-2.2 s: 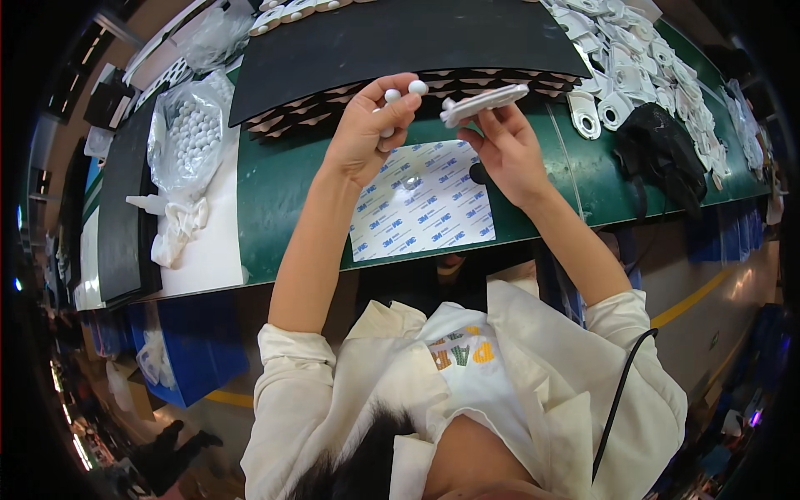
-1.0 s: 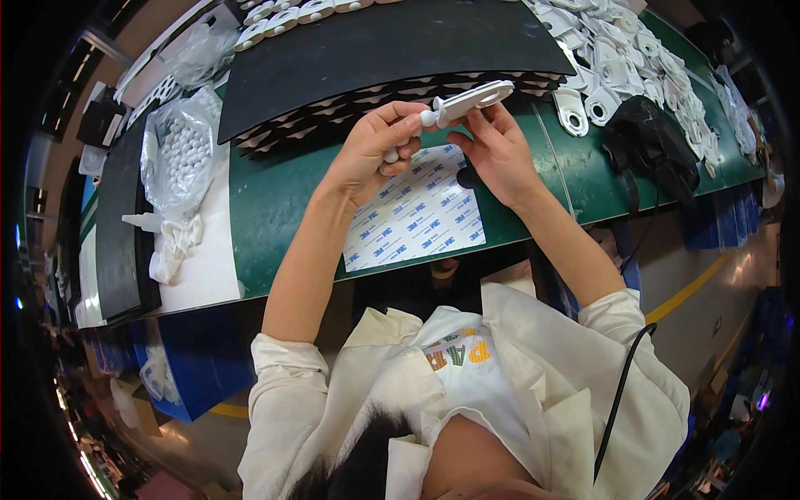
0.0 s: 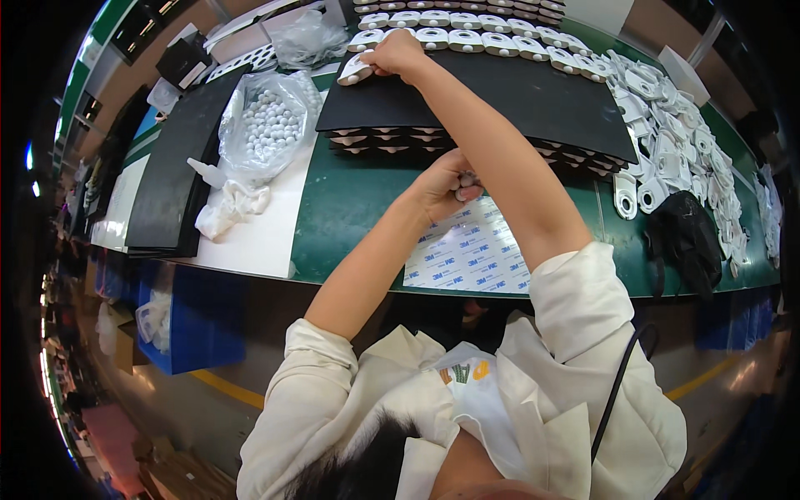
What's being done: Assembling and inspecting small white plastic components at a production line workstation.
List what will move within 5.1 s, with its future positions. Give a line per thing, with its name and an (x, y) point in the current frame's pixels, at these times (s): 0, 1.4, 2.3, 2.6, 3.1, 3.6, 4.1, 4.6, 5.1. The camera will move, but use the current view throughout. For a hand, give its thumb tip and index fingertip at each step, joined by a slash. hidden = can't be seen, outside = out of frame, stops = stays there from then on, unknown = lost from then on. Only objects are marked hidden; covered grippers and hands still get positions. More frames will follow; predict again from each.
white plastic housing with round hole: (625, 195) (613, 217) (485, 211) (481, 215) (552, 175) (560, 172) (558, 172) (528, 134) (399, 67)
handful of small white plastic balls: (465, 184) (470, 173) (460, 165) (459, 167) (470, 176) (482, 181) (482, 173) (473, 164) (469, 178)
left hand: (485, 158)/(487, 159) (483, 133)/(499, 145) (479, 135)/(488, 129) (480, 135)/(488, 127) (496, 150)/(501, 144) (515, 182)/(516, 170) (517, 188)/(511, 172) (505, 167)/(485, 174) (488, 143)/(493, 155)
right hand: (364, 60)/(375, 63) (607, 222)/(616, 219) (497, 220)/(495, 208) (496, 222)/(493, 210) (547, 187)/(545, 169) (557, 182)/(554, 165) (555, 182)/(553, 166) (534, 148)/(527, 127) (404, 56)/(409, 56)

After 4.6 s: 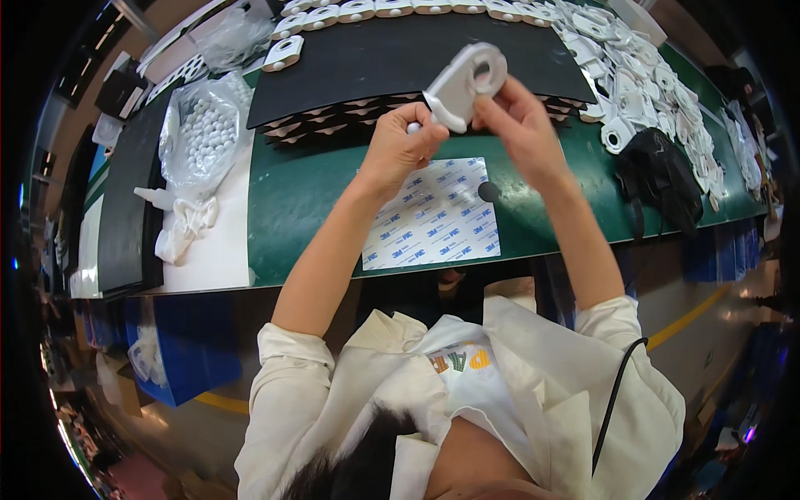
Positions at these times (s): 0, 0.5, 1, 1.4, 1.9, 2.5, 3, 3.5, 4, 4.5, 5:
white plastic housing with round hole: (465, 85) (325, 45) stops
white plastic housing with round hole: (616, 134) (616, 134) (616, 134) (614, 132) (603, 143) (430, 172) (428, 184) (502, 123) (504, 120) (485, 106) (370, 36)
handful of small white plastic balls: (414, 129) (413, 144) (414, 146) (415, 136) (419, 134) (404, 133) (404, 129) (413, 126) (424, 133) (419, 130) (423, 144)
left hand: (449, 125)/(429, 138) (427, 104)/(436, 115) (427, 112)/(434, 109) (417, 95)/(437, 117) (432, 104)/(439, 99) (416, 96)/(426, 96) (415, 96)/(425, 87) (446, 125)/(445, 105) (461, 141)/(462, 114) (457, 139)/(451, 121) (437, 105)/(448, 119)
right hand: (476, 99)/(466, 80) (328, 34)/(334, 33) (431, 19)/(430, 12) (624, 134)/(615, 106) (618, 148)/(618, 142) (448, 180)/(442, 172) (449, 183)/(444, 175) (499, 134)/(486, 122) (507, 129)/(494, 119) (492, 115)/(481, 99) (375, 25)/(381, 26)

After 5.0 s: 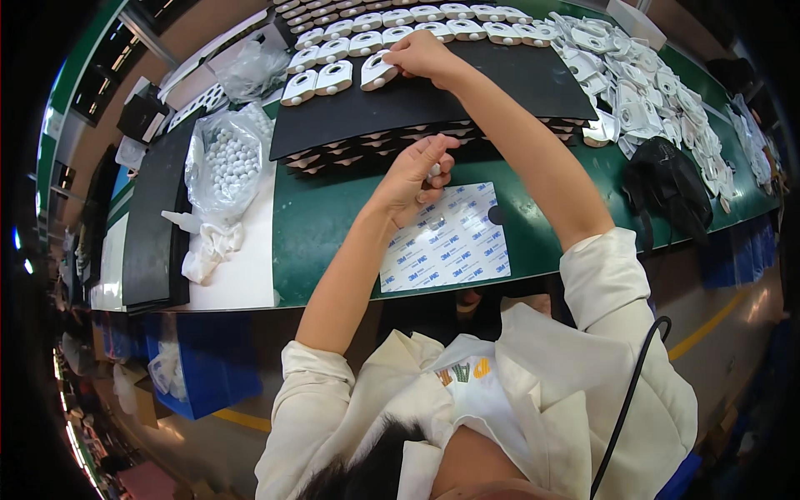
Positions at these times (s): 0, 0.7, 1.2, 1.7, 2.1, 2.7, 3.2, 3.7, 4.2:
right hand: (382, 58)/(388, 58) (479, 400)/(524, 474) (472, 424)/(466, 444) (466, 422)/(462, 446) outside outside (459, 483)/(428, 455) (359, 383)/(294, 390) (688, 401)/(690, 421)

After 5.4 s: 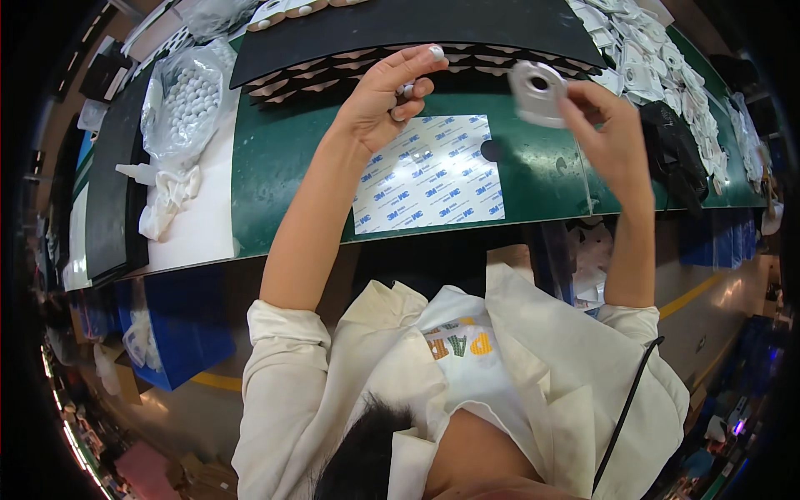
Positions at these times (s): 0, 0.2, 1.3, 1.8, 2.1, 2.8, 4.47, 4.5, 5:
white plastic housing with round hole: (540, 94) (445, 127) (487, 94) (517, 80) (513, 82) outside outside stops
white plastic housing with round hole: hidden hidden hidden hidden hidden hidden (482, 117) (467, 123) (429, 137)
handful of small white plastic balls: (406, 90) (402, 81) (405, 97) (424, 92) (427, 93) (418, 95) (399, 94) (397, 95) (402, 90)
left hand: (430, 54)/(439, 55) (416, 43)/(431, 52) (432, 60)/(438, 50) (466, 93)/(460, 88) (467, 100)/(458, 97) (429, 50)/(437, 69) (420, 48)/(437, 42) (420, 48)/(436, 42) (420, 49)/(434, 54)
right hand: (565, 113)/(565, 102) (471, 136)/(463, 128) (489, 107)/(477, 98) (516, 92)/(501, 80) (514, 93)/(497, 80) outside (514, 128)/(507, 120) (499, 131)/(492, 123) (451, 143)/(449, 133)

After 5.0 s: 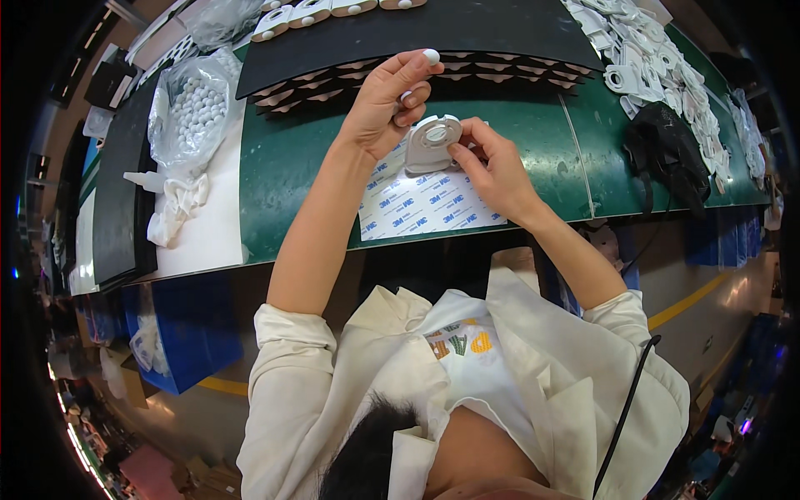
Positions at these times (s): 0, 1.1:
white plastic housing with round hole: (432, 144) (514, 89)
left hand: (421, 59)/(435, 62) (467, 113)/(463, 89)
right hand: (454, 149)/(452, 140) (515, 100)/(502, 90)

